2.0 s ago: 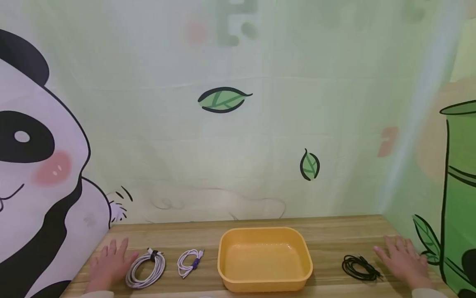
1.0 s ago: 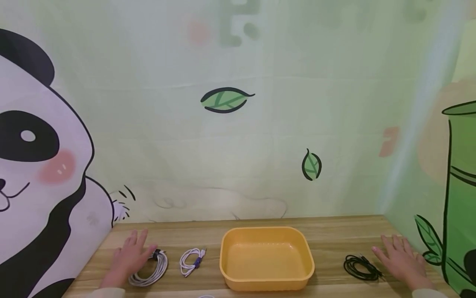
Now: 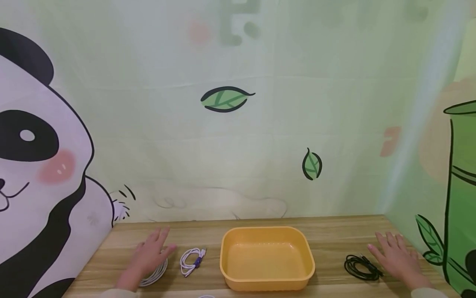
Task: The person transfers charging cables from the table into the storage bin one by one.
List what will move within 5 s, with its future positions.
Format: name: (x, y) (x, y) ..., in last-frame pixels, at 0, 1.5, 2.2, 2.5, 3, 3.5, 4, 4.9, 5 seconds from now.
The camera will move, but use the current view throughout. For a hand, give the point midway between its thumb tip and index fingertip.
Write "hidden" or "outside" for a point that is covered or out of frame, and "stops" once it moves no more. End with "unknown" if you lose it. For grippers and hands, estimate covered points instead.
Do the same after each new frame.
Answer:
left hand: (175, 227) (202, 232) (210, 236) (212, 238) (214, 238) (219, 240) (221, 240) stops
right hand: (359, 232) (356, 232) (354, 233) (353, 233) (350, 235) (349, 236) (348, 239) (349, 245) (349, 246)

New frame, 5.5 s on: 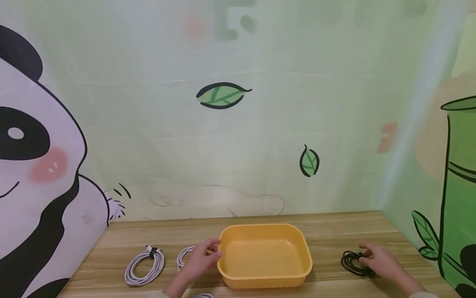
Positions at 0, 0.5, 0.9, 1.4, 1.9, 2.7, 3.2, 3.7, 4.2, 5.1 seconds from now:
coiled black charging cable: (359, 264) (359, 264) (359, 264) (360, 263) (359, 263) (360, 265) (358, 260) (355, 257) (348, 252) (331, 246)
right hand: (346, 244) (346, 245) (348, 246) (350, 248) (350, 248) (352, 248) (350, 244) (349, 241) (341, 237) (325, 232)

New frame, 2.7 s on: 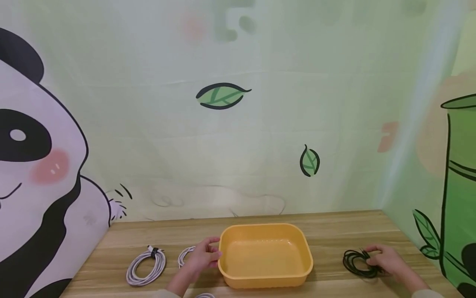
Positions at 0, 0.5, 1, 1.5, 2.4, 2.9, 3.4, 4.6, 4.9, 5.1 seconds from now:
coiled black charging cable: (361, 264) (359, 260) (356, 256) (349, 251) (332, 246) (324, 245) (316, 244) (301, 243) (297, 243) (294, 243)
right hand: (353, 247) (351, 243) (349, 240) (342, 236) (326, 231) (318, 230) (311, 228) (297, 227) (294, 227) (292, 227)

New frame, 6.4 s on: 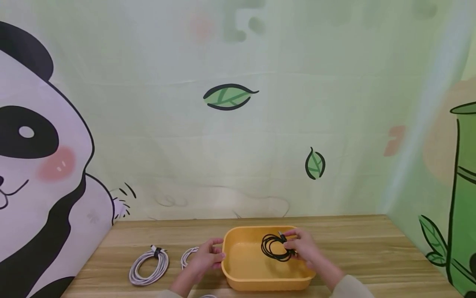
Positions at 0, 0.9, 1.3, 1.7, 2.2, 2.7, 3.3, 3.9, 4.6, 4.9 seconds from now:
coiled black charging cable: (278, 247) (265, 249) (261, 250) (257, 250) (252, 250) (250, 250) (247, 250) (244, 251) stops
right hand: (277, 233) (265, 235) (262, 236) (258, 236) (254, 236) (252, 236) (249, 237) stops

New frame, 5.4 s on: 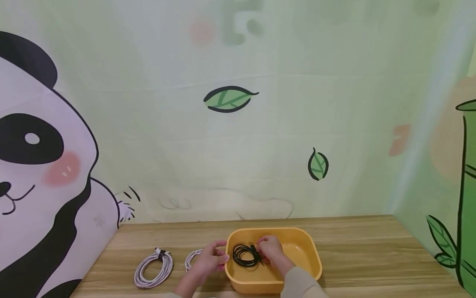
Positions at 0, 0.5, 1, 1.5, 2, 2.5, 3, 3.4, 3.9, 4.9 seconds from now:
right hand: (253, 239) (252, 232) (253, 230) (257, 228) (265, 226) (276, 226) (285, 225) (292, 225) (299, 227) (304, 235)

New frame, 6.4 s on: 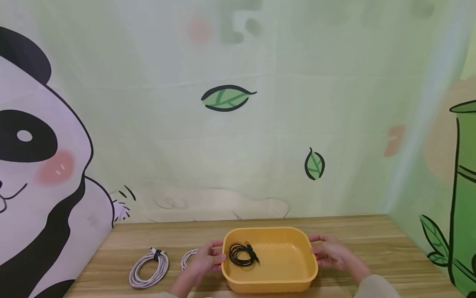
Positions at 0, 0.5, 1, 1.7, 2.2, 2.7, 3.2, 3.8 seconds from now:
left hand: (224, 242) (224, 242) (220, 243) (215, 257) (211, 267) (207, 277) (204, 283) (201, 287)

